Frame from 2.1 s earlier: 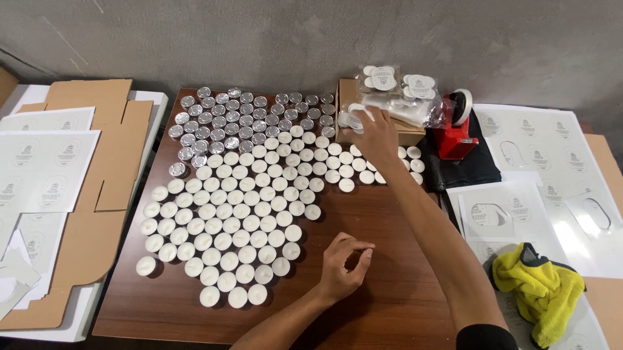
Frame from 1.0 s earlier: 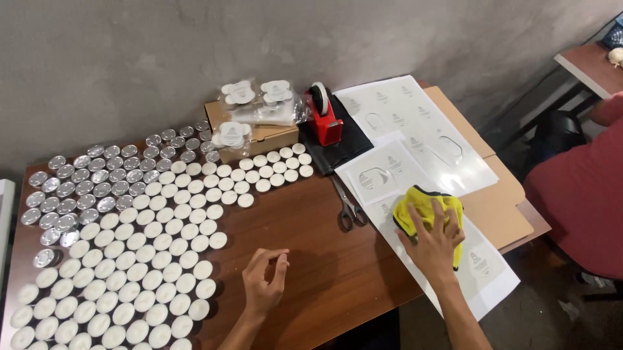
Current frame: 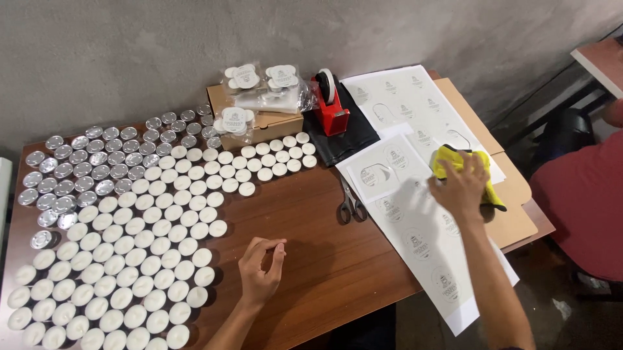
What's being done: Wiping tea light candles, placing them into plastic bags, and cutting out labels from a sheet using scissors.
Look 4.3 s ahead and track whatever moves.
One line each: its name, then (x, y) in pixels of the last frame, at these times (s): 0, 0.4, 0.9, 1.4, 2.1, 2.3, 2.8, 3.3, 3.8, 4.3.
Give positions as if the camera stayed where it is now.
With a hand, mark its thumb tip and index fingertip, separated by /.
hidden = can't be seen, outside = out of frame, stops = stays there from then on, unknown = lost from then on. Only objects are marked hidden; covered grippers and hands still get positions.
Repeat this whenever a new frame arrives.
long printed label sheet: (425, 233) (425, 233) (425, 233) (425, 233) (417, 236) (408, 223) (330, 213) (296, 232) (283, 225) (277, 221)
paper scrap with oval hole: (376, 174) (381, 174) (400, 154) (417, 142) (415, 149) (414, 151) (412, 156) stops
left hand: (281, 246)/(284, 244) (280, 247)/(283, 245) (280, 247)/(284, 245) (278, 246)/(281, 244) (280, 249)/(283, 247) (283, 249)/(286, 245) (282, 264)/(295, 229) (282, 241)/(286, 231) (267, 234)/(269, 219) (268, 247)/(262, 225)
right hand: (432, 177)/(441, 160) (386, 185)/(400, 183) (407, 166)/(419, 155) (427, 153)/(432, 153) (402, 196)/(438, 172) (410, 188)/(438, 177) (341, 165)/(362, 161) (333, 161)/(335, 170) (343, 210)/(341, 197) (363, 226)/(363, 214)

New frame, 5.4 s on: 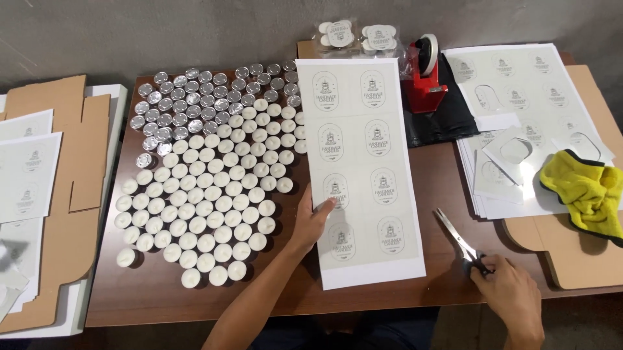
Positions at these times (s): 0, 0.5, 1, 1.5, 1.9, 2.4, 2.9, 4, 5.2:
long printed label sheet: (358, 170) (360, 168) (360, 170) (362, 172) (362, 166) (351, 152) (340, 124) (347, 118) (343, 123)
black-handled scissors: (465, 249) (404, 320) (394, 333) (389, 311) (385, 306) (379, 282) (371, 251) (368, 239) (365, 242)
left hand: (334, 198)/(332, 180) (337, 193)/(333, 178) (335, 194)/(330, 176) (337, 197)/(334, 180) (337, 191)/(332, 175) (340, 220)/(329, 204) (332, 203)/(329, 182) (337, 195)/(329, 179) (341, 199)/(335, 179)
right hand: (474, 270)/(483, 266) (418, 330)/(402, 339) (409, 332)/(395, 346) (388, 333)/(390, 332) (380, 327)/(382, 331) (369, 300)/(376, 298) (372, 266)/(369, 274) (366, 255)/(362, 262) (366, 264)/(367, 266)

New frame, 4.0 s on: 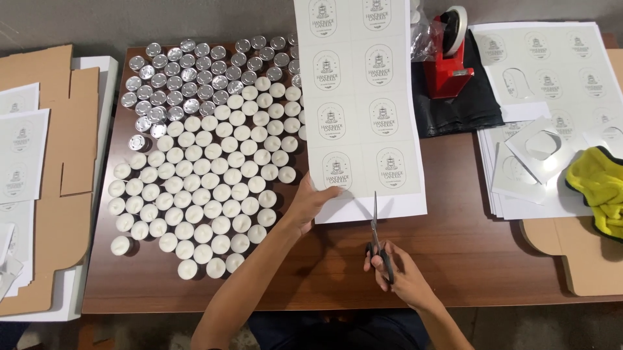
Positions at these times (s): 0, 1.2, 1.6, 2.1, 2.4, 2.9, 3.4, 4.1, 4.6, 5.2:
long printed label sheet: (358, 102) (353, 108) (350, 108) (352, 110) (353, 110) (355, 111) (358, 113) (363, 117) (362, 118) (352, 111)
black-handled scissors: (377, 240) (375, 244) (374, 243) (373, 236) (372, 230) (373, 224) (373, 219) (375, 213) (377, 210) (380, 247)
left hand: (345, 189)/(336, 170) (349, 195)/(343, 172) (348, 194)/(338, 170) (349, 193)/(339, 168) (349, 192)/(338, 167) (349, 195)/(336, 169) (354, 202)/(336, 173) (355, 204)/(339, 175) (357, 205)/(341, 177) (349, 197)/(339, 171)
right hand: (372, 253)/(368, 259) (372, 264)/(373, 263) (372, 264)/(377, 264) (366, 255)/(380, 261) (367, 245)/(374, 256) (367, 239)/(372, 251) (362, 230)/(370, 244) (363, 222)/(369, 243) (363, 221)/(371, 238) (379, 261)/(374, 271)

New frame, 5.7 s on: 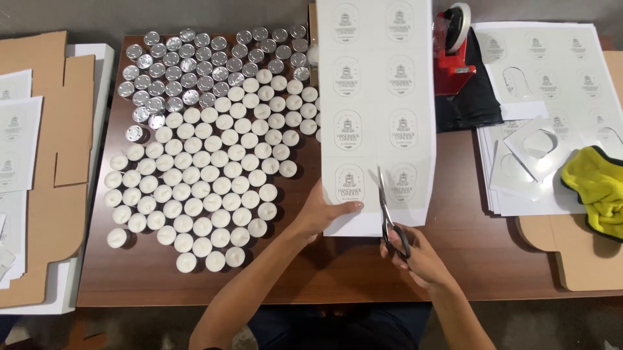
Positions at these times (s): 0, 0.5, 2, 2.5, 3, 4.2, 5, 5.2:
long printed label sheet: (376, 115) (382, 122) (398, 133) (409, 144) stops
black-handled scissors: (387, 217) (389, 201) (397, 200) (426, 213) (421, 204) (420, 199) (408, 194) (406, 192)
left hand: (363, 206)/(354, 178) (369, 217)/(355, 189) (367, 219)/(359, 189) (350, 227)/(362, 200) (354, 226)/(356, 200) (356, 221)/(356, 195) stops
right hand: (389, 230)/(386, 241) (377, 205)/(378, 222) (394, 211)/(393, 225) (436, 238)/(437, 238) (428, 221)/(431, 224) (427, 217)/(435, 216) (415, 212)/(424, 214) (414, 208)/(423, 211)

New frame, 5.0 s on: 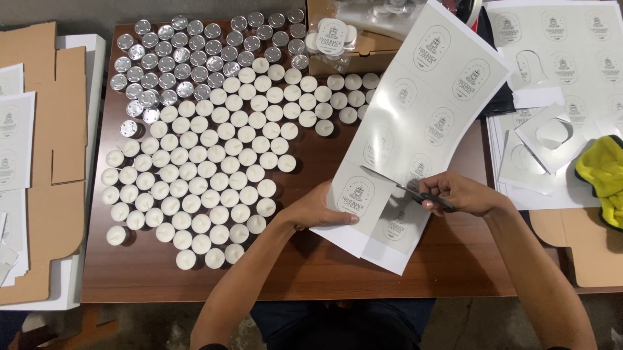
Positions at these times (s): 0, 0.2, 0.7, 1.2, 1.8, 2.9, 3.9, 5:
long printed label sheet: (415, 134) (414, 134) (419, 139) (416, 137) (420, 143) (432, 145) (432, 152) (511, 105)
black-handled scissors: (411, 191) (406, 189) (403, 188) (391, 187) (386, 183) (426, 206) (406, 237) (406, 237)
left hand: (360, 223)/(359, 195) (359, 220)/(358, 192) (361, 225)/(360, 197) (359, 223)/(358, 195) (360, 225)/(360, 196) (346, 186)/(345, 175) stops
right hand: (418, 207)/(427, 209) (417, 204)/(426, 206) (413, 204)/(422, 205) (408, 198)/(418, 200) (401, 197)/(411, 198) (436, 200)/(445, 189) (473, 136)/(497, 140) (622, 116)/outside

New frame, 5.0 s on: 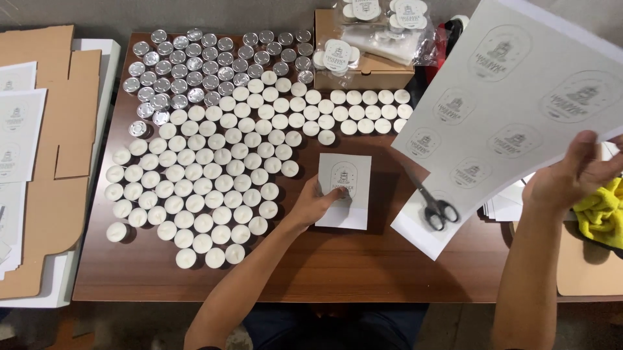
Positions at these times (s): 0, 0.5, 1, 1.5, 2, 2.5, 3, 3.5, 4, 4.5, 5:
long printed label sheet: (496, 122) (516, 151) (529, 169) (515, 187) stops
black-handled scissors: (431, 202) (431, 202) (431, 202) (431, 202) (397, 221) (397, 234) (429, 237) (372, 234) (346, 230) (358, 221) (354, 218)
single rectangular label: (344, 191) (343, 190) (340, 191) (339, 191) (338, 182) (336, 176) (338, 172) (334, 180) (338, 186) (341, 188) (347, 192)
left hand: (346, 190)/(347, 178) (347, 194)/(346, 183) (341, 189)/(341, 178) (340, 189)/(341, 179) (333, 179)/(334, 172) (327, 174)/(331, 167) (329, 177)/(324, 165) (331, 173)/(335, 171) (331, 174)/(333, 180) (337, 179)/(338, 181) (342, 185)/(341, 187)

